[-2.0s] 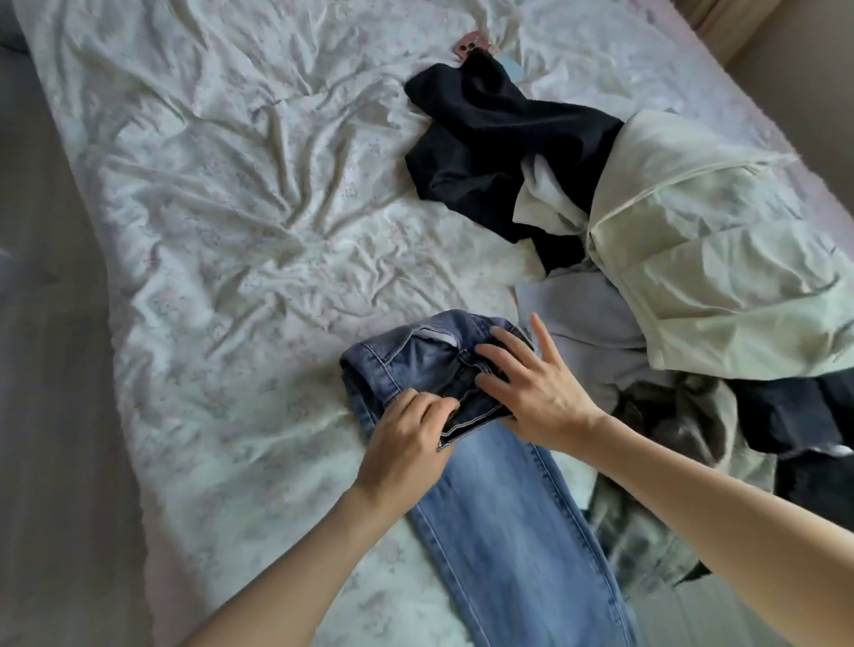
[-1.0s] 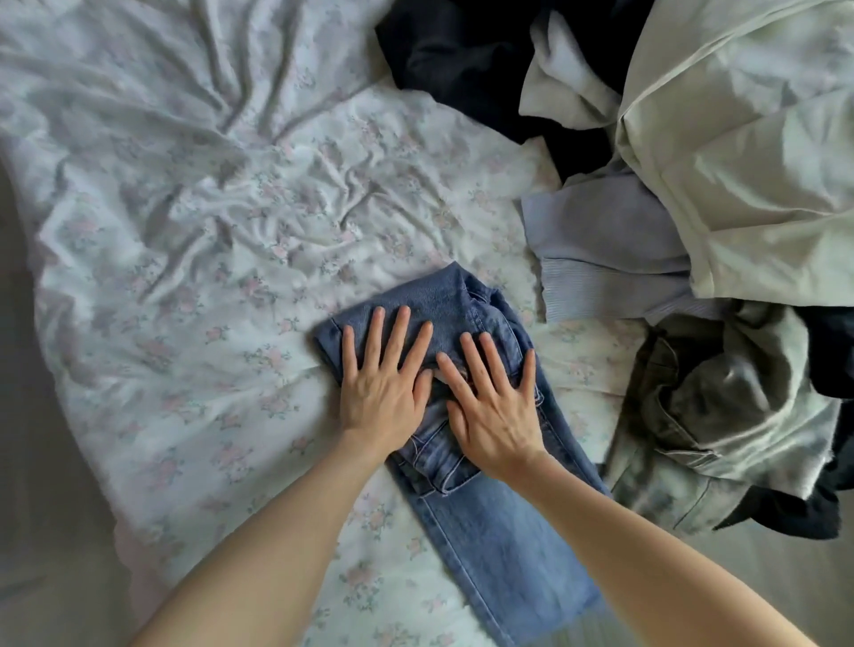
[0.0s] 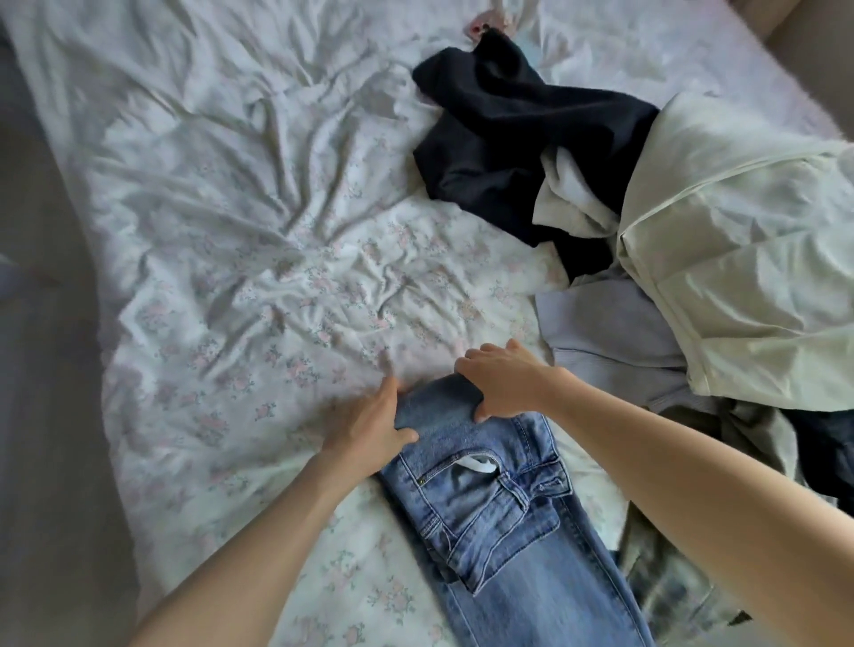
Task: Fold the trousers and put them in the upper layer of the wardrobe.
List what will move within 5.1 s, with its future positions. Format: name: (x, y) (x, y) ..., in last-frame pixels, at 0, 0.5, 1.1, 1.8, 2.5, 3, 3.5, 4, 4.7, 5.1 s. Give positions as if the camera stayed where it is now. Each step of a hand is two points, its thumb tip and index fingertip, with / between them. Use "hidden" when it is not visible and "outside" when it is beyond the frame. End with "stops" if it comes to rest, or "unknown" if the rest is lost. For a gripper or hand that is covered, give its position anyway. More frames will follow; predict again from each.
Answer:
blue jeans: (500, 527) (447, 384) (497, 509) (504, 539) (493, 499) (501, 511) (442, 429) (451, 459) (461, 479) (467, 476)
left hand: (417, 429)/(394, 394) (340, 239)/(332, 223) (401, 459)/(415, 402) (471, 577)/(469, 532) (414, 406)/(370, 369) (396, 402)/(383, 377) (320, 361)/(334, 324) (411, 544)/(431, 501) (469, 642)/(486, 625) (476, 585)/(482, 536)
right hand: (468, 412)/(452, 370) (423, 225)/(425, 187) (526, 406)/(508, 377) (542, 551)/(526, 499) (431, 391)/(420, 333) (459, 357)/(445, 345) (457, 297)/(432, 268) (522, 461)/(497, 441) (571, 571)/(551, 550) (548, 558)/(531, 515)

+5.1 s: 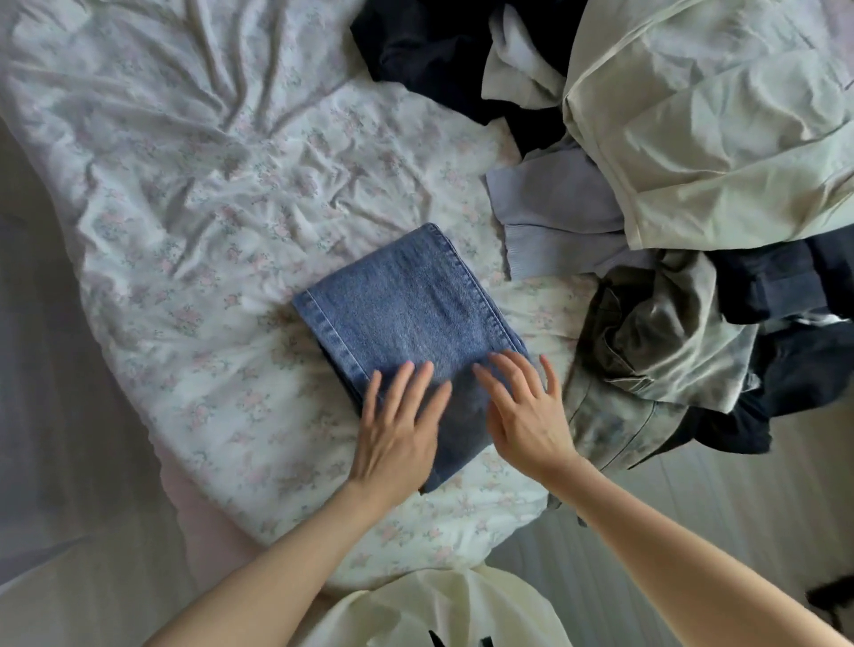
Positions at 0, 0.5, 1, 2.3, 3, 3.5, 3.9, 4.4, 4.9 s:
left hand: (431, 422)/(437, 389) (410, 347)/(404, 307) (382, 352)/(318, 346) unknown
right hand: (491, 397)/(479, 368) (446, 367)/(445, 329) (459, 304)/(480, 265) unknown

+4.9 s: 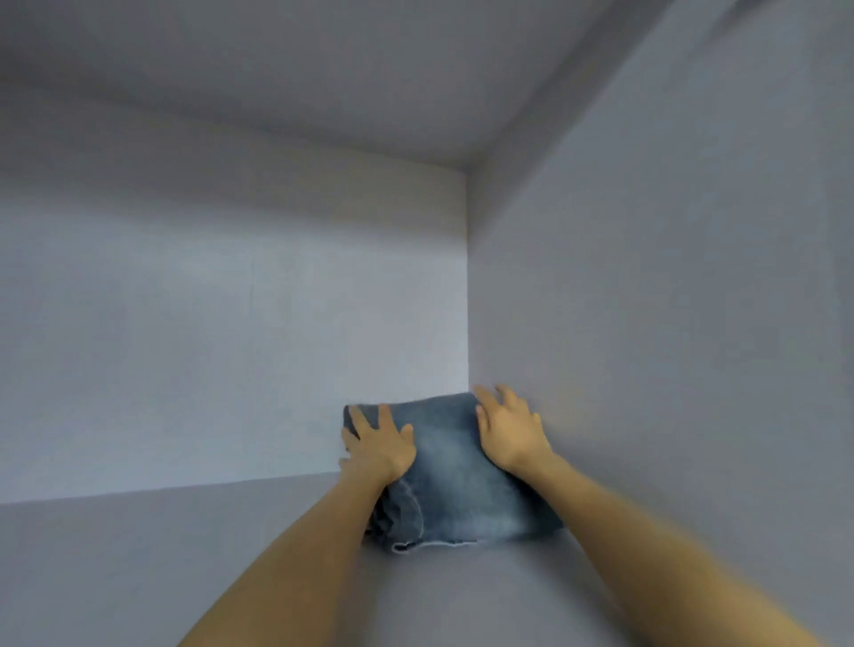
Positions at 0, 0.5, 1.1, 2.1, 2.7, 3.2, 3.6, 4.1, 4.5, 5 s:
blue jeans: (451, 474) (441, 492) (433, 526) hidden hidden hidden hidden hidden hidden hidden
left hand: (404, 422)/(377, 400) (427, 476)/(410, 446) (381, 514)/(381, 422) unknown
right hand: (479, 402)/(478, 379) (457, 486)/(458, 459) (493, 485)/(474, 450) unknown

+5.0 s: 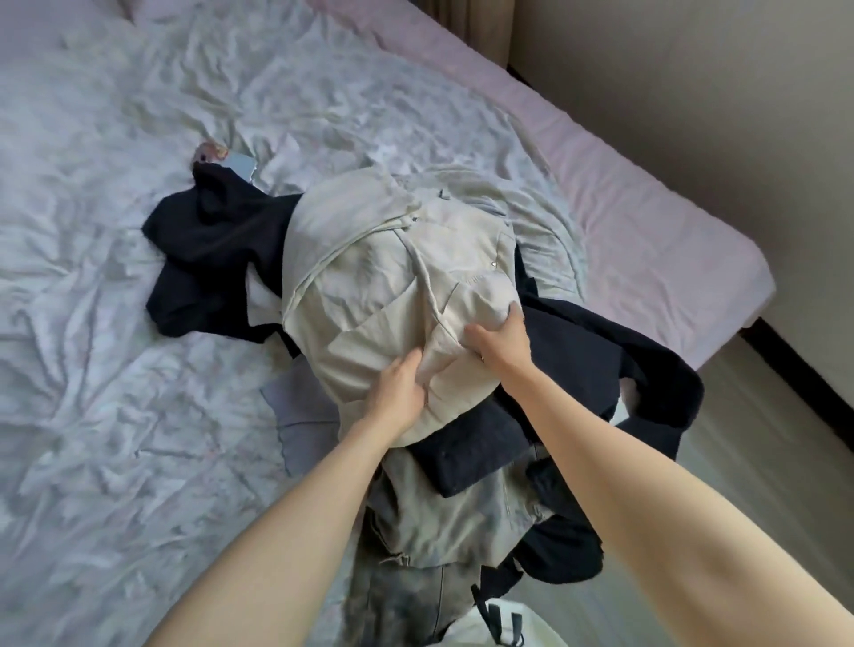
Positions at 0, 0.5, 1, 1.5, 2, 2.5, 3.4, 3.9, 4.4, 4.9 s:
beige cargo trousers: (400, 300) (356, 389) (249, 629) (268, 624) (294, 561) outside hidden hidden hidden hidden
left hand: (409, 378)/(414, 347) (279, 578)/(299, 565) outside (298, 570)/(308, 529) (358, 511)/(354, 484) (203, 615)/(216, 599) unknown
right hand: (472, 329)/(498, 309) (361, 547)/(361, 535) outside (399, 552)/(408, 522) (384, 470)/(404, 466) (367, 643)/outside unknown

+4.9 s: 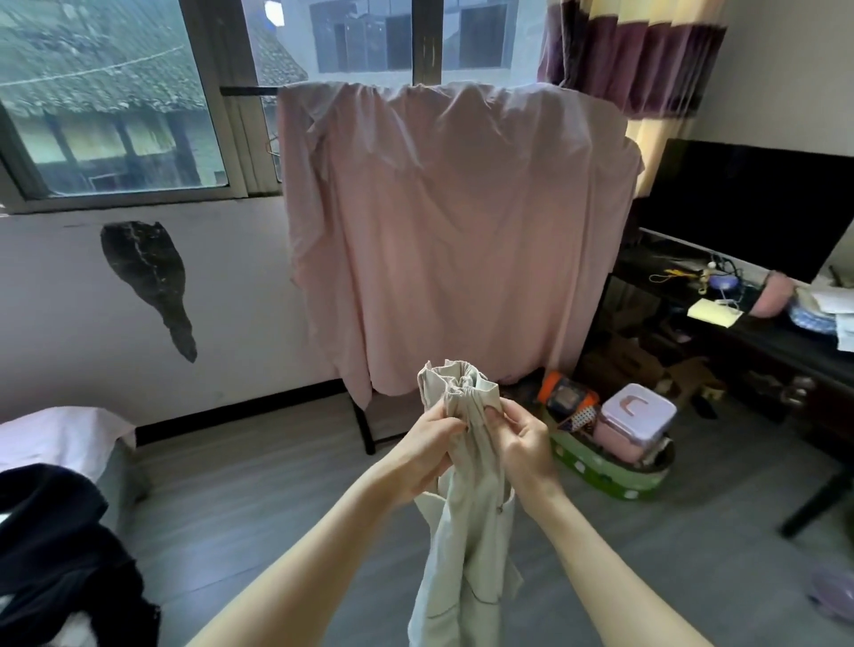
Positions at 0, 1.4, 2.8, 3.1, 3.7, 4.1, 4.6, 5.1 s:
beige cargo trousers: (467, 514) (407, 442) hidden hidden outside outside outside outside
left hand: (466, 437)/(494, 408) (371, 335)/(368, 323) unknown
right hand: (485, 403)/(469, 400) (448, 310)/(448, 296) unknown

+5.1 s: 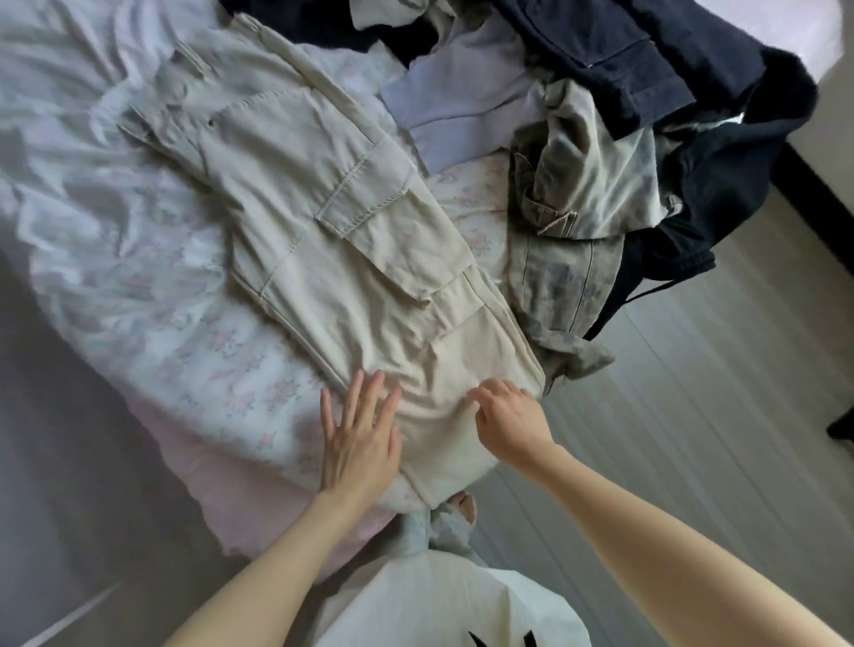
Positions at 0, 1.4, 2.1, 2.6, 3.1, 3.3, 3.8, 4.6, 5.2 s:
beige cargo trousers: (354, 253) (280, 158) (294, 158) (364, 261) (360, 264) (354, 262) (360, 257) (256, 98) (365, 265)
left hand: (389, 429)/(392, 399) (213, 91)/(178, 85) (225, 113)/(223, 74) (357, 269)/(369, 236) (301, 195)/(289, 170) (310, 205)/(293, 180) (312, 208)/(282, 194) outside (325, 313)/(342, 252)
right hand: (484, 401)/(468, 386) (245, 84)/(216, 49) (264, 46)/(231, 37) (431, 243)/(400, 221) (355, 170)/(349, 157) (330, 195)/(313, 169) (337, 184)/(316, 149) outside (449, 212)/(401, 193)

